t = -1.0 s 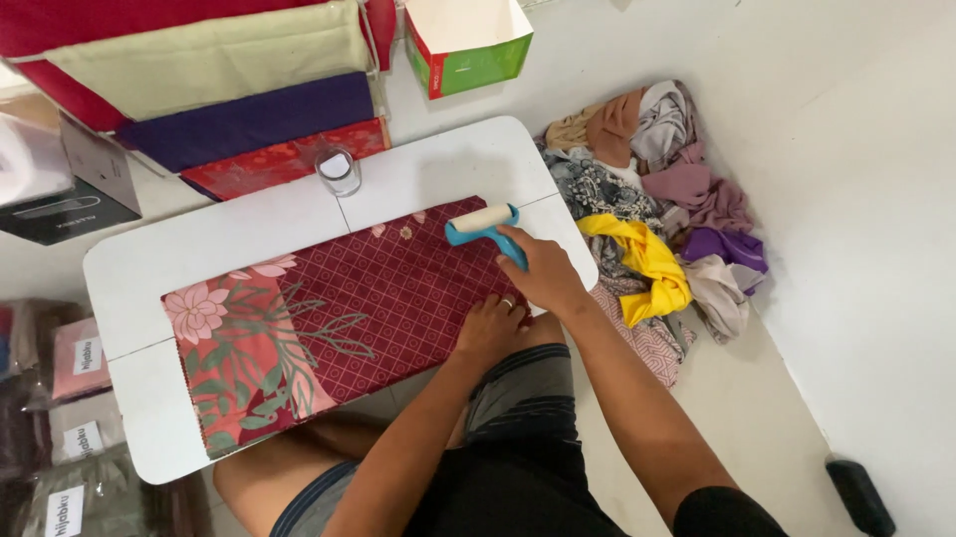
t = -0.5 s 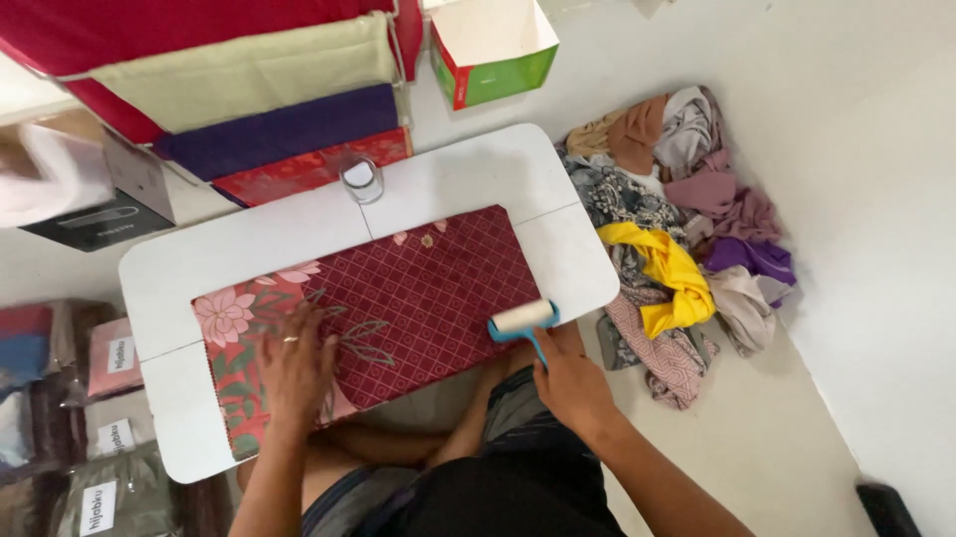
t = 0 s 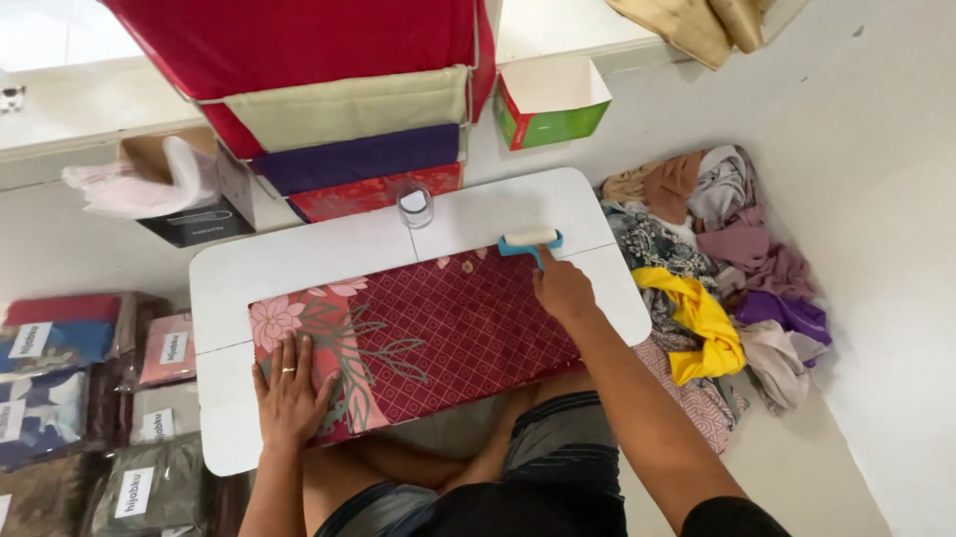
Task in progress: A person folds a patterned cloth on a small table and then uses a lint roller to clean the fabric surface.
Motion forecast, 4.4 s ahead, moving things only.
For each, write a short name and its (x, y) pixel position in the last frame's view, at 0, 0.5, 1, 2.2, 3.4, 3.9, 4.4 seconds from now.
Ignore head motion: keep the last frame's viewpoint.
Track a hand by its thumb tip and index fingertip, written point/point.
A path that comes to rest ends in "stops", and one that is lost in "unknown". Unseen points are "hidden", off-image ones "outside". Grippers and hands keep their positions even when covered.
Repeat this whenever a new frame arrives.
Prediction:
blue-handled lint roller: (532, 245) (401, 304) (539, 263) (285, 316) (519, 293) (467, 318) (270, 372)
left hand: (335, 373)/(305, 335) (325, 345)/(302, 306) (332, 341)/(304, 305) (259, 370)/(242, 339) (249, 366)/(255, 340) (292, 412)/(270, 375) (238, 417)/(225, 384)
right hand: (536, 271)/(542, 245) (446, 296)/(424, 290) (565, 261)/(550, 249) (309, 305)/(283, 301) (556, 292)/(532, 281) (499, 314)/(482, 308) (306, 369)/(276, 364)

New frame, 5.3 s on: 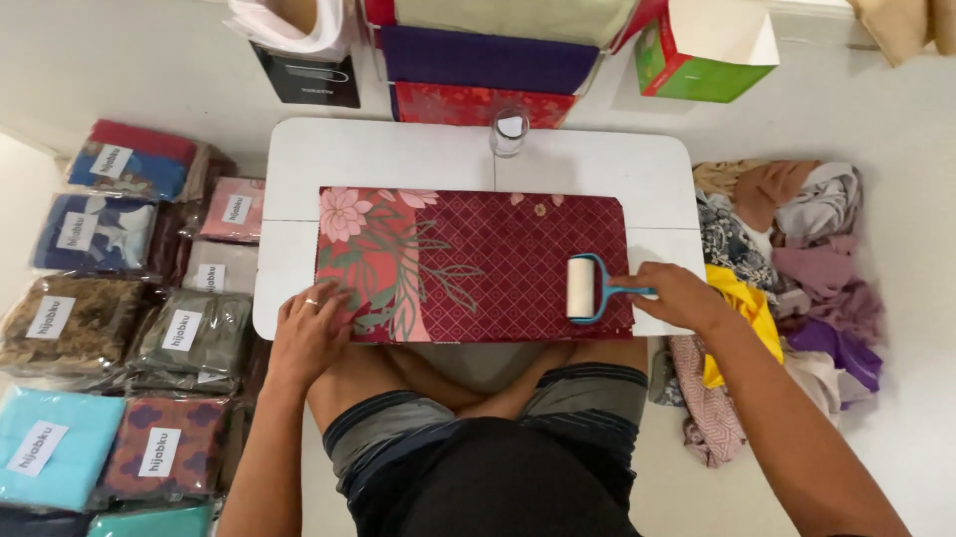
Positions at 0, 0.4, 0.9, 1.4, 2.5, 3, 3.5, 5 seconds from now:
blue-handled lint roller: (590, 289) (604, 286) (536, 277) (544, 265) (629, 280) (444, 296) (342, 307) (713, 62)
left hand: (349, 331)/(346, 301) (329, 324)/(332, 299) (422, 262)/(411, 219) (402, 245)/(385, 203) (375, 292)/(356, 247) (304, 277)/(308, 256) (314, 286)/(313, 263) (367, 324)/(363, 288)
right hand: (627, 297)/(604, 281) (644, 298)/(622, 282) (577, 285)/(558, 257) (577, 270)/(579, 258) (662, 289)/(644, 267) (474, 302)/(455, 286) (382, 314)/(359, 293) (722, 81)/(763, 27)

